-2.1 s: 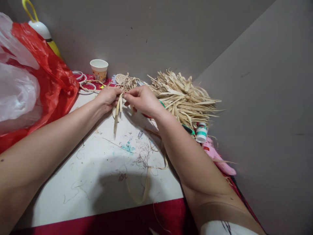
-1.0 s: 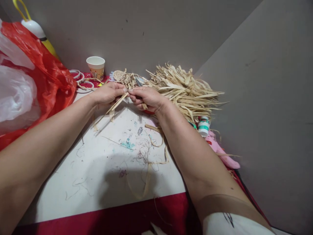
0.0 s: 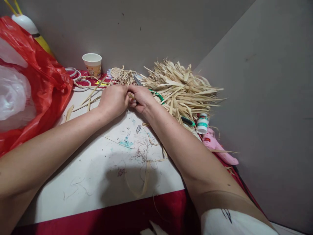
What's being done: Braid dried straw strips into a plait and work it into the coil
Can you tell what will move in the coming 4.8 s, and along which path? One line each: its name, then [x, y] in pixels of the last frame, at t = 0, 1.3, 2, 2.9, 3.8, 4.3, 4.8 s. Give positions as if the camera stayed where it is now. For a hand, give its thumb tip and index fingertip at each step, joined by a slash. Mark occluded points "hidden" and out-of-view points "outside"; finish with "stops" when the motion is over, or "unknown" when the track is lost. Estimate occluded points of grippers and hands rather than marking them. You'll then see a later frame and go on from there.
braided straw plait with loose ends: [128, 93] [125, 88] [123, 93] [121, 90] [130, 91] [128, 90] [127, 92]
left hand: [127, 97]/[128, 98] [120, 84]/[122, 88] [127, 88]/[123, 95] [124, 85]/[120, 90] [132, 92]/[129, 97] [128, 89]/[125, 93] [128, 88]/[126, 92]
right hand: [125, 89]/[132, 91] [122, 84]/[126, 91] [122, 91]/[124, 97] [123, 89]/[122, 96] [126, 81]/[132, 84] [130, 79]/[136, 79] [130, 80]/[136, 80]

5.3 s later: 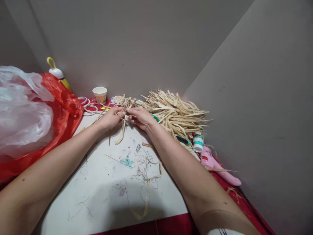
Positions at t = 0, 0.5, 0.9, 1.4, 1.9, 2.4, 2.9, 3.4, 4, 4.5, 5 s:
braided straw plait with loose ends: [126, 116] [126, 116] [127, 116] [126, 116] [127, 117] [128, 116] [128, 115] [131, 112] [129, 110] stops
left hand: [128, 114]/[127, 116] [126, 114]/[125, 118] [125, 115]/[124, 119] [127, 114]/[125, 118] [126, 116]/[125, 121] [126, 118]/[125, 123] [126, 118]/[124, 123] [131, 113]/[131, 118] [129, 109]/[127, 115] unknown
right hand: [125, 110]/[126, 112] [127, 113]/[129, 115] [130, 112]/[129, 116] [128, 112]/[128, 115] [130, 115]/[130, 119] [134, 106]/[137, 112] [138, 112]/[135, 105] [137, 101]/[139, 99] [141, 99]/[137, 94] [137, 104]/[138, 98] [138, 102]/[140, 102]

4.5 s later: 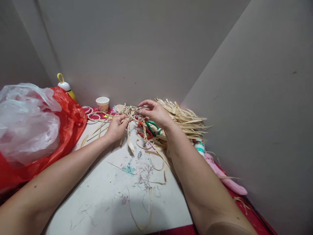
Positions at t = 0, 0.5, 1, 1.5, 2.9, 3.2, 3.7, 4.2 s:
braided straw plait with loose ends: [131, 118] [131, 119] [131, 120] [130, 119] [124, 120] [124, 120] [123, 123] [123, 122]
right hand: [137, 113]/[139, 108] [139, 111]/[140, 111] [139, 115]/[138, 113] [139, 116]/[139, 115] [131, 115]/[132, 113] [131, 112]/[131, 114] unknown

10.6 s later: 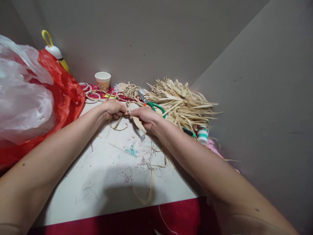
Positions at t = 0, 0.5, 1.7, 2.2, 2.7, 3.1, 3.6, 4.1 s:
left hand: [128, 112]/[128, 113] [128, 114]/[128, 115] [130, 117]/[124, 118] [133, 124]/[129, 125] unknown

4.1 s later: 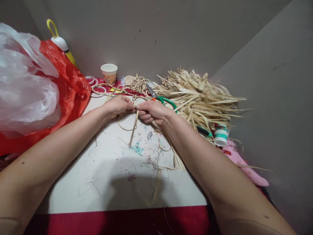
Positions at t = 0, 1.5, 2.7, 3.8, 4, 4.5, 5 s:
left hand: [136, 107]/[132, 109] [139, 108]/[134, 109] [136, 109]/[132, 109] [136, 106]/[134, 108] [135, 108]/[134, 110] [133, 108]/[131, 112] [139, 116]/[136, 116]
right hand: [136, 109]/[141, 110] [138, 112]/[139, 115] [133, 110]/[134, 115] [135, 106]/[141, 109] [136, 108]/[141, 108] [135, 109]/[137, 110] [136, 108]/[143, 107]

